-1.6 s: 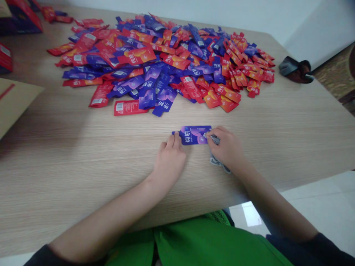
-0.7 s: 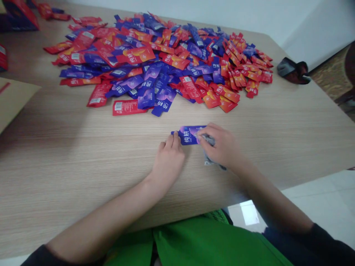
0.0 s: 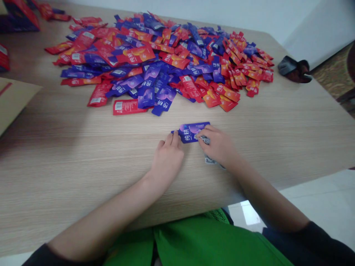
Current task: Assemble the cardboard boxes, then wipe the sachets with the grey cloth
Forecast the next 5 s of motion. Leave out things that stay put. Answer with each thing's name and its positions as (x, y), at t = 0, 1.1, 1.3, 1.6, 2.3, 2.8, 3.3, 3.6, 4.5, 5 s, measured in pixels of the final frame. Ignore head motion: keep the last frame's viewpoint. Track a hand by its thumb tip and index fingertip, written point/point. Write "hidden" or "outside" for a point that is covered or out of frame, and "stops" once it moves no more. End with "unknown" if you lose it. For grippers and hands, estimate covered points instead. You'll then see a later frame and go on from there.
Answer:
purple sachet: (192, 132) (205, 134) (182, 135) (195, 129) (195, 129) (196, 129) (191, 129) (189, 129) (191, 133) (187, 132)
grey cloth: (209, 153) (178, 133) (187, 132) (213, 125) (217, 127) (220, 127) (212, 139) (210, 144) (208, 133) (213, 134)
left hand: (177, 149)/(179, 140) (181, 149)/(181, 143) (179, 148)/(181, 139) (178, 148)/(181, 138) (181, 141)/(180, 140) (189, 136)/(185, 128) (177, 133)/(180, 128) (188, 145)/(186, 128) (188, 145)/(187, 129) (184, 143)/(178, 126)
right hand: (200, 138)/(197, 139) (182, 132)/(179, 120) (190, 134)/(186, 122) (219, 124)/(213, 113) (220, 119)/(211, 110) (223, 118)/(217, 111) (213, 130)/(204, 124) (207, 133)/(197, 129) (203, 122)/(198, 121) (209, 121)/(204, 120)

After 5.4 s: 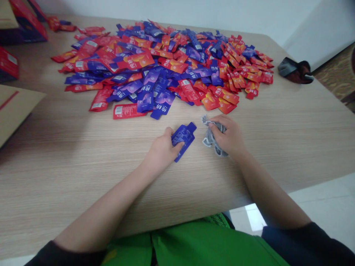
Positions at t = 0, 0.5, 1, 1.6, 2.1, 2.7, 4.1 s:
purple sachet: (183, 140) (196, 149) (198, 148) (194, 143) (186, 145) (186, 145) (201, 132)
grey cloth: (215, 137) (219, 136) (222, 136) (215, 145) (194, 149) (194, 149) (182, 148)
left hand: (179, 142)/(176, 134) (184, 147)/(190, 141) (190, 155)/(188, 146) (193, 157)/(189, 141) (184, 154)/(184, 148) (182, 157)/(184, 145) (182, 158)/(177, 144)
right hand: (211, 124)/(206, 124) (215, 122)/(211, 122) (218, 121)/(214, 121) (205, 130)/(199, 126) (190, 137)/(184, 136) (188, 137)/(185, 138) (176, 139)/(173, 141)

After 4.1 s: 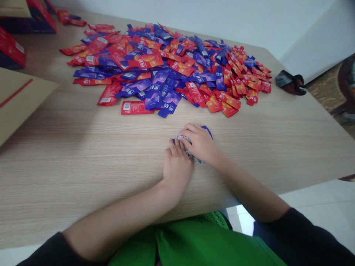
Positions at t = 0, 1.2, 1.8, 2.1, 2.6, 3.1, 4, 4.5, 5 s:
purple sachet: (205, 132) (187, 139) (194, 138) (194, 135) (209, 132) (193, 137) (206, 133) (191, 138) (195, 135)
grey cloth: (187, 146) (197, 149) (219, 145) (199, 156) (181, 123) (205, 124) (179, 131) (195, 125) (217, 131)
left hand: (187, 156)/(182, 142) (187, 156)/(181, 140) (184, 155)/(181, 141) (186, 155)/(182, 141) (186, 155)/(183, 141) (183, 153)/(182, 141) (183, 153)/(182, 143) (182, 152)/(182, 142) (182, 147)/(181, 144)
right hand: (182, 137)/(178, 139) (191, 139)/(187, 139) (214, 131)/(210, 131) (192, 146)/(188, 146) (186, 131)/(181, 118) (208, 128)/(205, 122) (188, 134)/(181, 130) (200, 129)/(193, 124) (220, 127)/(214, 125)

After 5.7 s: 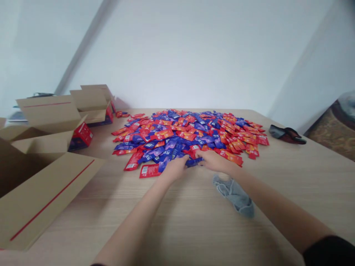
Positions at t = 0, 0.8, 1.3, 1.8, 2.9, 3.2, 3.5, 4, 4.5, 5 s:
purple sachet: (193, 161) (168, 119) (172, 122) hidden hidden hidden hidden hidden hidden hidden
grey cloth: (234, 194) (234, 194) (234, 194) (234, 194) (234, 194) (234, 194) (225, 181) (197, 189) (205, 181) (181, 185)
red and orange sachet: hidden hidden hidden (180, 113) (190, 198) (187, 221) (188, 225) (185, 213) (188, 200) (206, 187)
left hand: (186, 167)/(188, 161) (165, 123)/(164, 119) (172, 126)/(171, 123) (174, 115)/(173, 117) (180, 189)/(177, 205) (164, 223)/(165, 223) (172, 253)/(179, 228) (183, 248)/(179, 222) (185, 229)/(183, 206) (189, 210)/(185, 197)
right hand: (201, 164)/(196, 160) (176, 123)/(174, 117) (174, 122)/(176, 121) (180, 112)/(181, 112) (195, 187)/(200, 194) (193, 209)/(197, 211) (215, 193)/(214, 180) (190, 201)/(185, 187) (204, 191)/(197, 180) (184, 186)/(179, 180)

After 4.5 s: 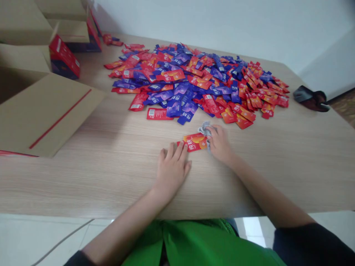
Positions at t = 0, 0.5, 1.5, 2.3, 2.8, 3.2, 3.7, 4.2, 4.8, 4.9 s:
grey cloth: (206, 132) (183, 132) (211, 130) (209, 136) (209, 138) (193, 134) (221, 129) (220, 136) (209, 134) (218, 135)
red and orange sachet: (194, 143) (212, 135) (201, 133) (203, 142) (204, 142) (224, 141) (208, 140) (208, 140) (205, 140) (208, 140)
left hand: (189, 161)/(188, 146) (193, 150)/(190, 140) (192, 148)/(193, 136) (195, 156)/(197, 143) (195, 156)/(196, 144) (196, 156)/(195, 146) (196, 155)/(198, 143) stops
right hand: (210, 137)/(204, 128) (190, 131)/(186, 126) (217, 128)/(212, 124) (216, 132)/(209, 128) (215, 138)/(210, 133) (205, 132)/(199, 128) (226, 126)/(220, 121) (228, 133)/(221, 128) (217, 134)/(211, 129) (226, 134)/(220, 128)

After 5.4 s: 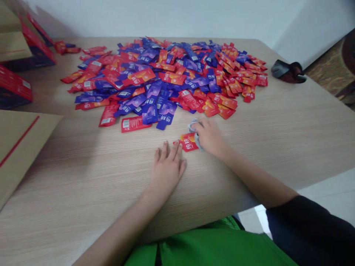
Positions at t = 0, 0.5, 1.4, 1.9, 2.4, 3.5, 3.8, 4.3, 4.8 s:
grey cloth: (195, 131) (204, 157) (199, 134) (204, 136) (196, 135) (200, 136) (202, 135) (202, 135) (208, 138)
red and orange sachet: (189, 142) (180, 151) (188, 153) (183, 150) (181, 150) (191, 162) (192, 156) (189, 145) (194, 147)
left hand: (184, 161)/(182, 146) (175, 156)/(170, 152) (183, 164)/(183, 148) (176, 157)/(175, 141) (183, 166)/(186, 151) (177, 160)/(186, 151) (181, 159)/(185, 145) (181, 167)/(183, 152) (184, 169)/(184, 154)
right hand: (198, 133)/(192, 130) (204, 147)/(196, 148) (203, 133)/(194, 129) (208, 129)/(201, 128) (200, 131)/(192, 128) (203, 130)/(196, 128) (207, 130)/(199, 128) (207, 130)/(199, 127) (208, 130)/(202, 128)

